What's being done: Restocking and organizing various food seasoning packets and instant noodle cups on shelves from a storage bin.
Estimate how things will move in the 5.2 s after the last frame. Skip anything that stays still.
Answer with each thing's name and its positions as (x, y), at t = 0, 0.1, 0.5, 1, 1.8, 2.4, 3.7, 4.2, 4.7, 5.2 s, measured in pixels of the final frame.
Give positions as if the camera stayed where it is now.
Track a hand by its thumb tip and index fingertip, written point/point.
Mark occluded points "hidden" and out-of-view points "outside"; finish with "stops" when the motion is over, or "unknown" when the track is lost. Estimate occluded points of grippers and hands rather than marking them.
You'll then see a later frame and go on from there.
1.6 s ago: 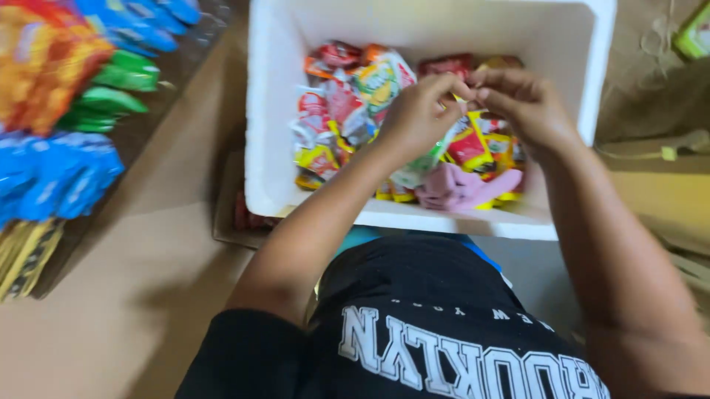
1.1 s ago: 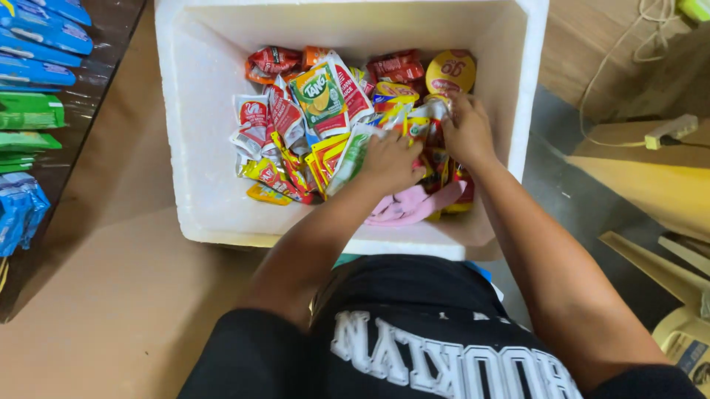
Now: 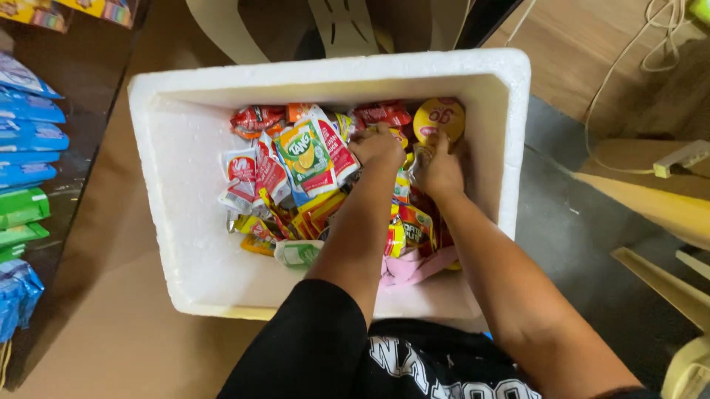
yellow instant noodle cup: (393, 140) (392, 147) (382, 136) (338, 180) (227, 270) outside outside outside outside outside
yellow instant noodle cup: (438, 123) (439, 130) (440, 129) (430, 130) (231, 265) outside hidden hidden hidden hidden
left hand: (395, 149)/(376, 127) (395, 153)/(377, 129) (400, 150)/(376, 127) (326, 191)/(313, 167) (205, 283)/(180, 245) outside outside outside outside outside
right hand: (422, 157)/(439, 129) (418, 162)/(438, 137) (429, 160)/(435, 146) (427, 154)/(431, 146) (273, 256)/(265, 246) outside unknown

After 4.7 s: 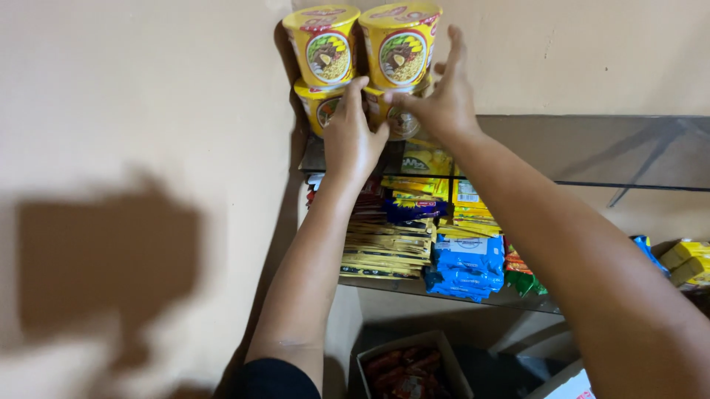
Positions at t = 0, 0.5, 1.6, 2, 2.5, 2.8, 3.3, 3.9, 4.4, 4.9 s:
yellow instant noodle cup: (395, 113) (401, 116) (359, 97) stops
yellow instant noodle cup: (399, 47) (384, 60) stops
yellow instant noodle cup: hidden hidden hidden outside outside outside outside outside (614, 370) (387, 153)
left hand: (385, 121)/(362, 77) (387, 125)/(370, 82) (696, 318)/(709, 298) outside outside outside outside outside (582, 369)/(571, 316) (387, 194)/(332, 129)
right hand: (387, 97)/(458, 22) (390, 106)/(432, 50) outside outside outside outside outside outside outside/(638, 355) (412, 186)/(436, 123)

